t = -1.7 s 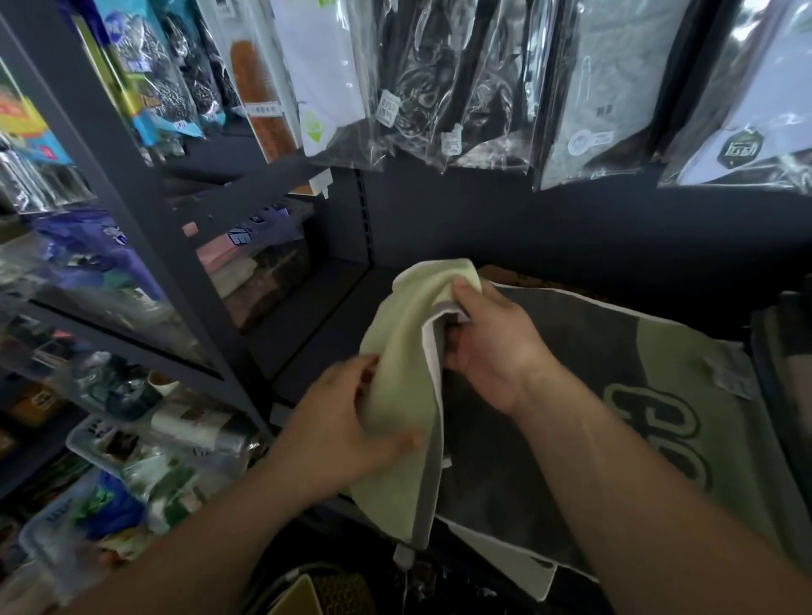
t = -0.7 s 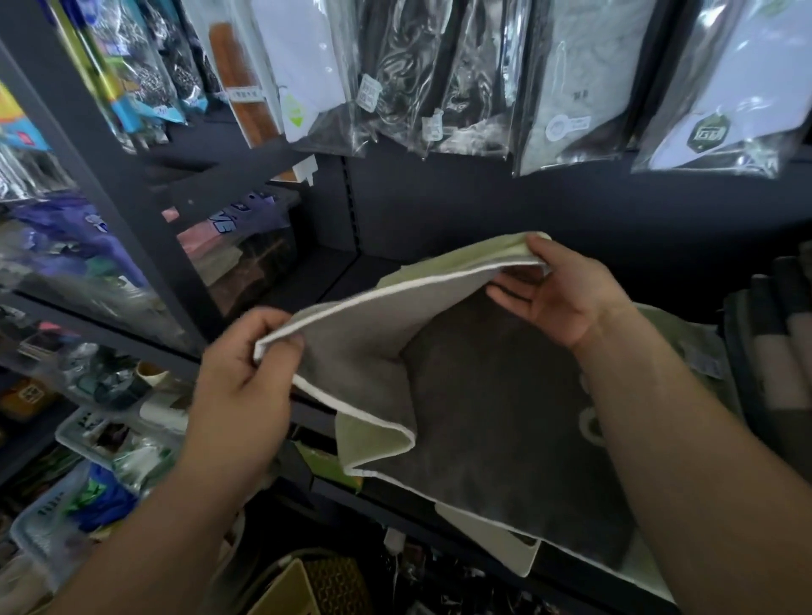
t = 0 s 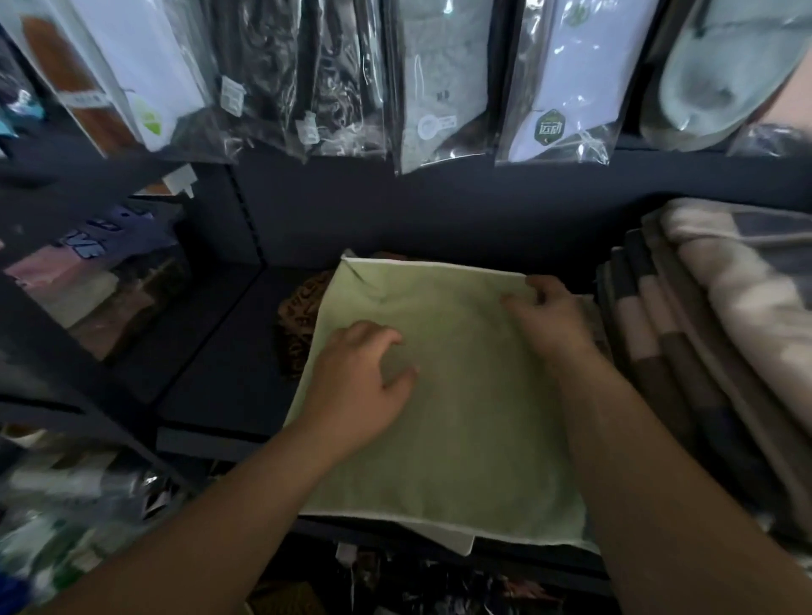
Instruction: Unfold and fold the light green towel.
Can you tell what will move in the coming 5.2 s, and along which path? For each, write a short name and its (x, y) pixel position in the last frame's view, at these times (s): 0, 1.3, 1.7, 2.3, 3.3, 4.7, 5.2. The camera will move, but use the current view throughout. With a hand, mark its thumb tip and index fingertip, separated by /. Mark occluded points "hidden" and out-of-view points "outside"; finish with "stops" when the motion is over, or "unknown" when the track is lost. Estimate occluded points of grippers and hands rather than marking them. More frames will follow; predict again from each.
light green towel: (450, 399) (419, 394) (376, 383) (335, 365) (332, 375) (356, 378) (356, 389)
left hand: (418, 368)/(403, 341) (360, 268)/(350, 272) (291, 234)/(280, 242) (415, 458)/(391, 423) (350, 487)/(359, 470) (329, 389)/(315, 375) (257, 394)/(223, 399)
right hand: (501, 292)/(524, 278) (416, 353)/(442, 307) (376, 358)/(399, 306) (398, 366)/(419, 323) (412, 314)/(427, 334) (366, 418)/(388, 356) (363, 436)/(393, 358)

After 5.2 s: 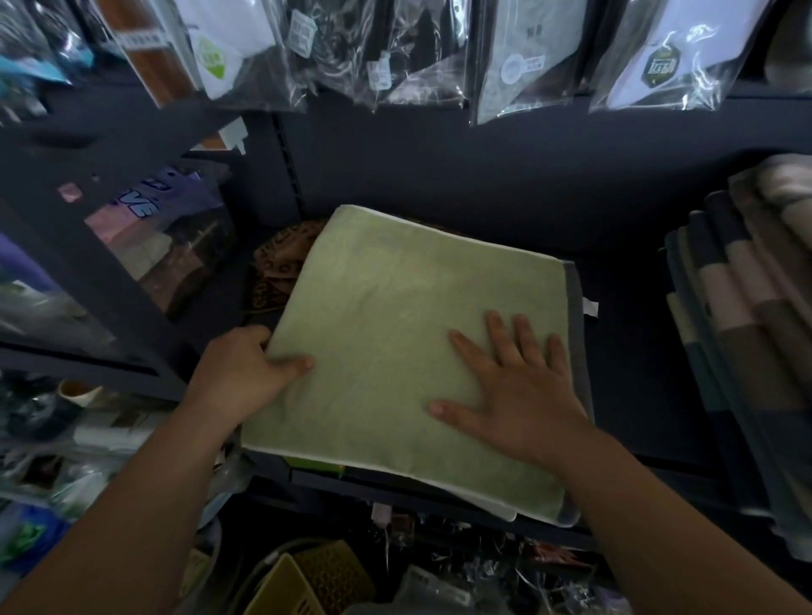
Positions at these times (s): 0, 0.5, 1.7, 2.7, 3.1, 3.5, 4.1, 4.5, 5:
light green towel: (419, 355) (408, 352) (515, 387) (490, 389) (490, 386) (497, 378) (522, 389) stops
left hand: (316, 358)/(283, 362) (277, 392)/(271, 395) (539, 372)/(540, 377) (532, 255)/(527, 245) (520, 258)/(526, 249) (526, 227)/(530, 224) (569, 249)/(569, 253) (554, 262)/(554, 235) (505, 411)/(481, 352)
right hand: (433, 402)/(456, 324) (406, 387)/(423, 320) (541, 346)/(562, 319) (546, 380)/(563, 375) (545, 377)/(534, 378) (541, 388)/(539, 377) (600, 430)/(597, 444) (593, 455)/(587, 441) (522, 336)/(515, 306)

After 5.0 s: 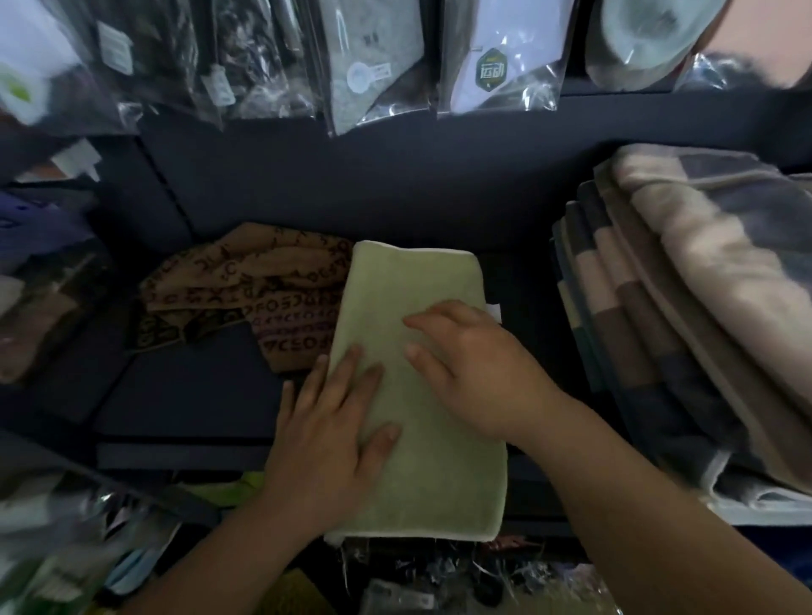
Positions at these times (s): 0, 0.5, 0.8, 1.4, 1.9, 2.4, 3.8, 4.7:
light green towel: (419, 399) (411, 399) (418, 391) (368, 425) (373, 403) (390, 383) (556, 288) (642, 294)
left hand: (397, 424)/(380, 363) (333, 457)/(305, 421) (326, 455)/(309, 426) (202, 479)/(223, 455) (201, 486)/(217, 461) (221, 482)/(235, 462) (716, 314)/(740, 326) outside
right hand: (405, 345)/(403, 314) (352, 372)/(338, 306) (334, 385)/(320, 369) (357, 340)/(334, 323) (385, 319)/(382, 280) (374, 267)/(405, 273) (764, 180)/(748, 182) outside

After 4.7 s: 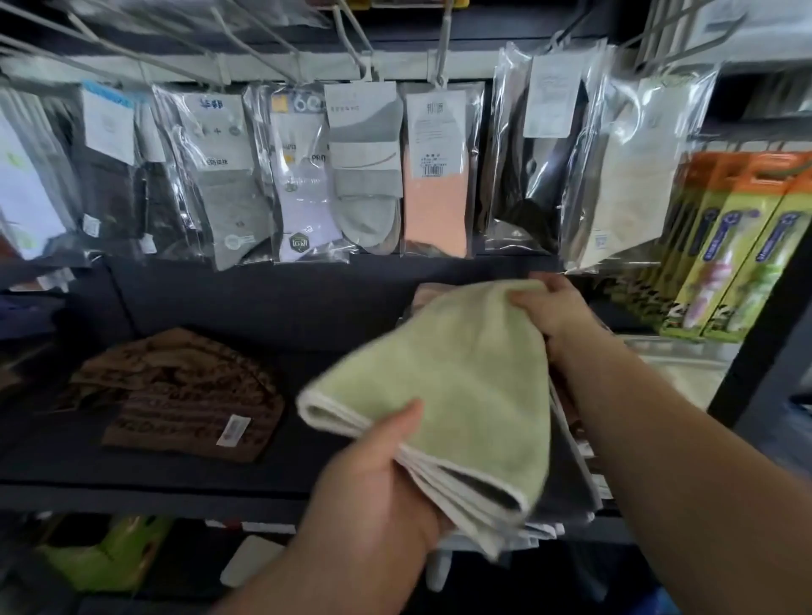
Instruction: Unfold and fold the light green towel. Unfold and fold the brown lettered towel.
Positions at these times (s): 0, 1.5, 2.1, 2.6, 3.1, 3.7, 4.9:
light green towel: (457, 387) (475, 393) (472, 384) (468, 313) stops
brown lettered towel: (178, 391) (178, 391) (178, 391) (178, 391) (204, 400) (186, 464) (211, 481)
left hand: (444, 406)/(459, 392) (457, 458)/(435, 370) (446, 470)/(441, 399) (265, 449)/(271, 409) (170, 481)/(192, 464) (150, 403)/(171, 364) (142, 414)/(116, 431)
right hand: (504, 294)/(525, 279) (473, 355)/(478, 315) (450, 387)/(440, 353) (263, 389)/(300, 341) (208, 426)/(248, 394) (182, 434)/(170, 439) (234, 406)/(226, 405)

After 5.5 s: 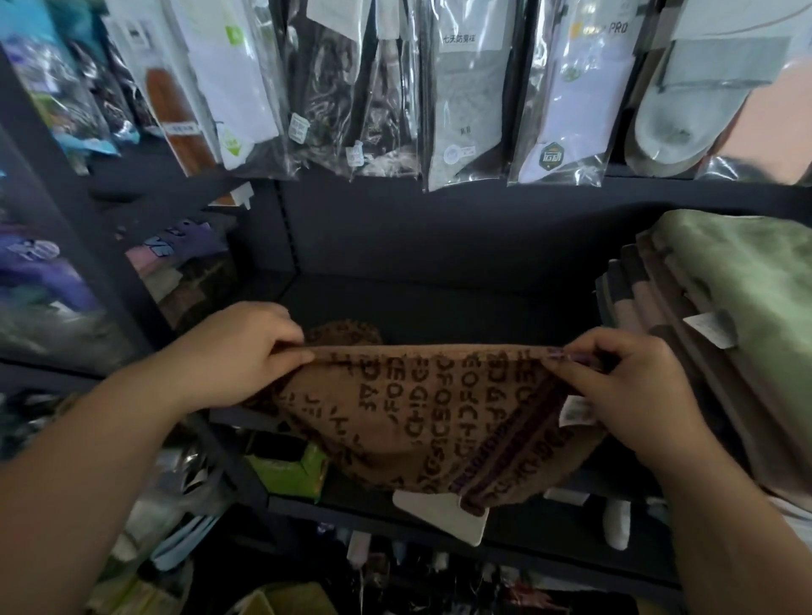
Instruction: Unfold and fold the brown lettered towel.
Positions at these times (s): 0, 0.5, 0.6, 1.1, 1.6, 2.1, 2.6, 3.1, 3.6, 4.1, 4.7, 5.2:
brown lettered towel: (412, 412) (371, 406) (370, 427) (368, 446) (377, 415) (386, 406) (385, 402) (397, 389) (413, 363) (405, 359) (396, 380) (339, 368)
left hand: (323, 357)/(302, 369) (218, 346)/(172, 351) (218, 362)/(192, 361) (248, 403)/(213, 413) (287, 315)/(250, 336) (354, 288)/(337, 292) (376, 279)/(358, 280) (295, 307)/(286, 301) (270, 431)/(231, 415) (222, 425)/(230, 421) (224, 453)/(223, 450) (129, 292)/(133, 301)
right hand: (546, 358)/(557, 369) (587, 340)/(569, 337) (599, 333)/(582, 330) (591, 339)/(582, 340) (587, 330)/(589, 334) (488, 313)/(507, 284) (434, 329)/(463, 303) (437, 321)/(463, 295) (314, 365)/(320, 329) (253, 367)/(245, 359) (298, 278)/(302, 271) (302, 216)/(300, 198)

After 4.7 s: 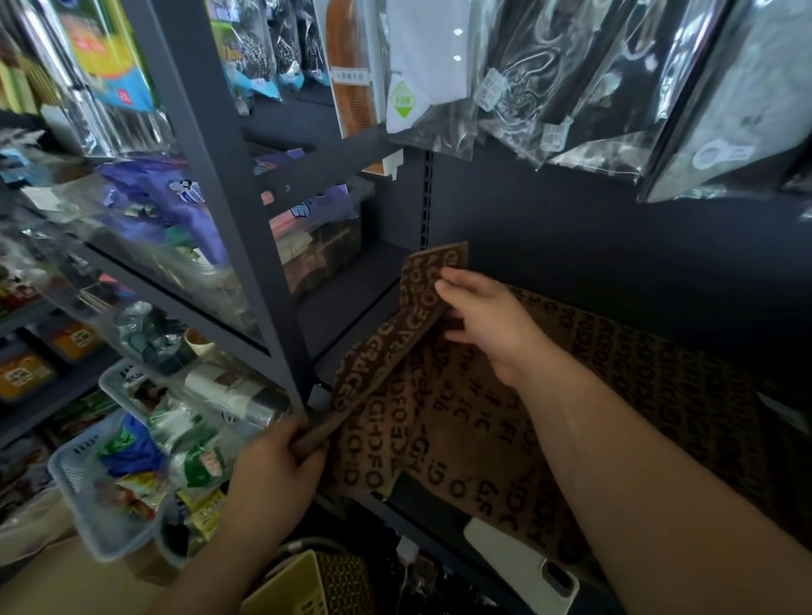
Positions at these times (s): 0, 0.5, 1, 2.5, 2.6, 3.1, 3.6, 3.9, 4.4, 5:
brown lettered towel: (507, 412) (454, 385) (572, 393) (472, 381) (478, 385) (475, 388) (530, 390) (529, 407) (529, 410) (537, 450)
left hand: (315, 446)/(315, 445) (265, 280)/(267, 292) (596, 494)/(541, 503) (517, 492)/(508, 434) (535, 577)/(535, 493) (512, 507)/(514, 499) (685, 534)/(672, 528) outside/(674, 593) (529, 492)/(503, 422) (426, 395)/(382, 415)
right hand: (436, 279)/(438, 267) (460, 206)/(461, 181) (693, 261)/(670, 250) (554, 384)/(561, 345) (552, 385)/(559, 347) (531, 348)/(544, 326) (690, 336)/(682, 326) (672, 387)/(681, 369) (684, 394)/(708, 373) (670, 480)/(700, 515)

